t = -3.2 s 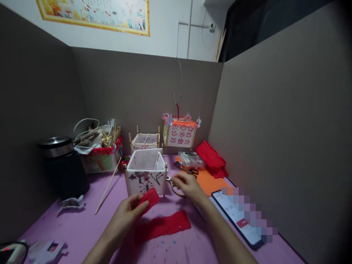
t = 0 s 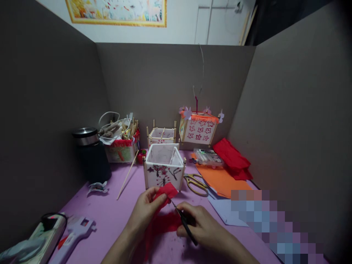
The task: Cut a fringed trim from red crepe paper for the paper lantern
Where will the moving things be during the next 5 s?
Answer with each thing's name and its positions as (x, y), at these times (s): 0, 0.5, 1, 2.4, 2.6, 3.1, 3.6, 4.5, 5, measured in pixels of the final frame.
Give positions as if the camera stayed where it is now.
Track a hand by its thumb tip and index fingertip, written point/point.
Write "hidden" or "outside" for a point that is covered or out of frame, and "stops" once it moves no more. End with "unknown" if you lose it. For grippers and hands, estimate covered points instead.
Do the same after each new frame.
red crepe paper strip: (164, 195) (163, 196) (162, 202) (159, 202) (160, 206) (160, 212) (165, 213) (166, 203) (163, 204)
black-handled scissors: (183, 219) (184, 216) (182, 215) (197, 214) (217, 201) (198, 185) (202, 187) stops
small red crepe paper scrap: hidden hidden hidden (172, 206) (172, 206) (172, 206) (176, 199) (189, 191) (197, 187)
left hand: (170, 194)/(168, 195) (169, 193)/(166, 194) (169, 192)/(166, 195) (163, 201)/(164, 201) (162, 199)/(162, 207) (165, 197)/(163, 205) (173, 202)/(171, 206) (168, 202)/(162, 209) (161, 203)/(158, 211)
right hand: (178, 235)/(181, 224) (175, 231)/(180, 221) (177, 232)/(181, 222) (210, 225)/(195, 205) (216, 206)/(211, 198) (202, 186)/(203, 185) (174, 207)/(172, 204) (189, 185)/(188, 176) (185, 208)/(186, 208)

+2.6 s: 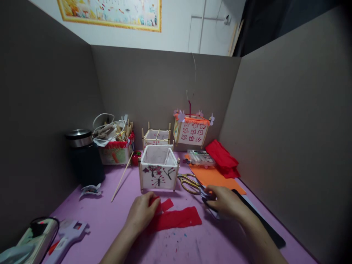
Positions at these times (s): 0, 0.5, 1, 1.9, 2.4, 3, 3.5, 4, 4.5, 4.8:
red crepe paper strip: (155, 205) (155, 211) (161, 211) (161, 201) (158, 204) (148, 196) (154, 210) (163, 212) (164, 206) (157, 198)
red crepe paper strip: (176, 219) (176, 219) (176, 219) (176, 219) (176, 219) (176, 219) (176, 219) (176, 219) (176, 219) (168, 220)
black-handled scissors: (208, 198) (191, 184) (195, 185) stops
small red crepe paper scrap: (167, 205) (167, 205) (171, 198) (183, 190) (190, 185) stops
left hand: (157, 198)/(157, 206) (160, 196)/(159, 204) (168, 200)/(166, 204) (163, 200)/(158, 207) (156, 202)/(153, 210) (140, 193)/(139, 186) (157, 205)/(155, 209) (154, 215)/(152, 213) (155, 207)/(151, 208) (157, 196)/(153, 199)
right hand: (208, 203)/(203, 196) (195, 185)/(196, 184) (168, 205)/(167, 202) (183, 183)/(181, 175) (179, 206)/(180, 206) (174, 186)/(174, 188) (167, 198)/(167, 187) (172, 210)/(175, 210) (178, 202)/(180, 203) (179, 213)/(179, 216)

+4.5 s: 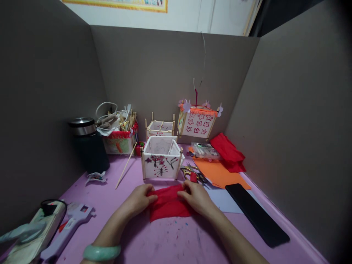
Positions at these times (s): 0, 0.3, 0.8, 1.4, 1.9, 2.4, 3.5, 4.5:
red crepe paper strip: (166, 196) (159, 187) (165, 201) (165, 201) (158, 201) (159, 193) (159, 192) (170, 197)
red crepe paper strip: (173, 210) (170, 210) (182, 192) (172, 189) stops
left hand: (157, 196)/(153, 197) (160, 186)/(156, 189) (167, 197)/(167, 196) (154, 202)/(153, 203) (154, 194)/(152, 191) (159, 187)/(156, 185) (152, 187)/(155, 185) (169, 203)/(169, 196)
right hand: (180, 193)/(183, 193) (181, 203)/(181, 206) (189, 175)/(187, 179) (178, 199)/(179, 199) (164, 214)/(168, 200) (159, 208)/(165, 193) (169, 201)/(166, 189) (175, 200)/(175, 200)

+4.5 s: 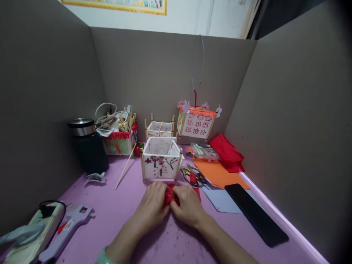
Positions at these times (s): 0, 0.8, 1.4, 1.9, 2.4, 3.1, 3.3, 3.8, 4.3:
red crepe paper strip: (170, 197) (166, 202) stops
left hand: (169, 203)/(169, 197) (155, 207)/(156, 205) (154, 205)/(154, 207) (156, 202)/(154, 206) (151, 211)/(151, 203) (152, 201)/(150, 204) (151, 202)/(152, 196) (152, 204)/(152, 202) (160, 200)/(159, 203)
right hand: (175, 201)/(174, 201) (178, 202)/(177, 200) (176, 208)/(178, 208) (179, 205)/(182, 207) (182, 205)/(183, 207) (183, 205)/(185, 206) (188, 205)/(189, 205) (180, 207)/(180, 199) (172, 211)/(172, 209)

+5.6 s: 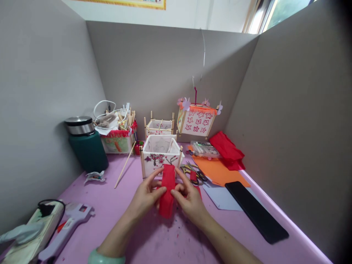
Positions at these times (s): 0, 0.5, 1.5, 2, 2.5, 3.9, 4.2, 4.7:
red crepe paper strip: (167, 191) (170, 187) (168, 187) (162, 188) (161, 192) (168, 198) (167, 199) (171, 195)
left hand: (169, 186)/(163, 168) (165, 189)/(168, 184) (168, 188)/(165, 187) (161, 185)/(165, 184) (163, 182)/(160, 186) (172, 194)/(168, 198) stops
right hand: (173, 190)/(175, 169) (173, 192)/(168, 183) (173, 190)/(169, 191) unknown

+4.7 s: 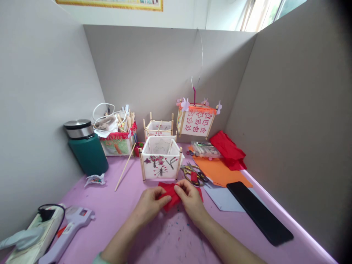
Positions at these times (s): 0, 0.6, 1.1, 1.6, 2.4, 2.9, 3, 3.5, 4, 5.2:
red crepe paper strip: (171, 197) (173, 191) (170, 201) (169, 196) (167, 193) (167, 194) (168, 194) (169, 195) (168, 196) (164, 193)
black-handled scissors: (200, 175) (200, 175) (200, 175) (200, 175) (200, 175) (200, 175) (200, 175) (200, 175) (196, 174) (188, 194)
left hand: (171, 197)/(168, 201) (171, 186)/(165, 190) (172, 195)/(168, 184) (172, 189)/(169, 195) (170, 186)/(168, 191) (171, 187)/(168, 192) (171, 187)/(168, 192) (173, 190)/(171, 191) (171, 190)/(169, 196) (166, 185)/(168, 190)
right hand: (175, 186)/(177, 189) (182, 184)/(181, 187) (174, 192)/(173, 195) (190, 176)/(189, 176) (193, 179)/(191, 178) (193, 178)/(190, 181) (191, 177)/(189, 180) (171, 193)/(174, 197) (198, 178)/(198, 177) (182, 202)/(178, 190)

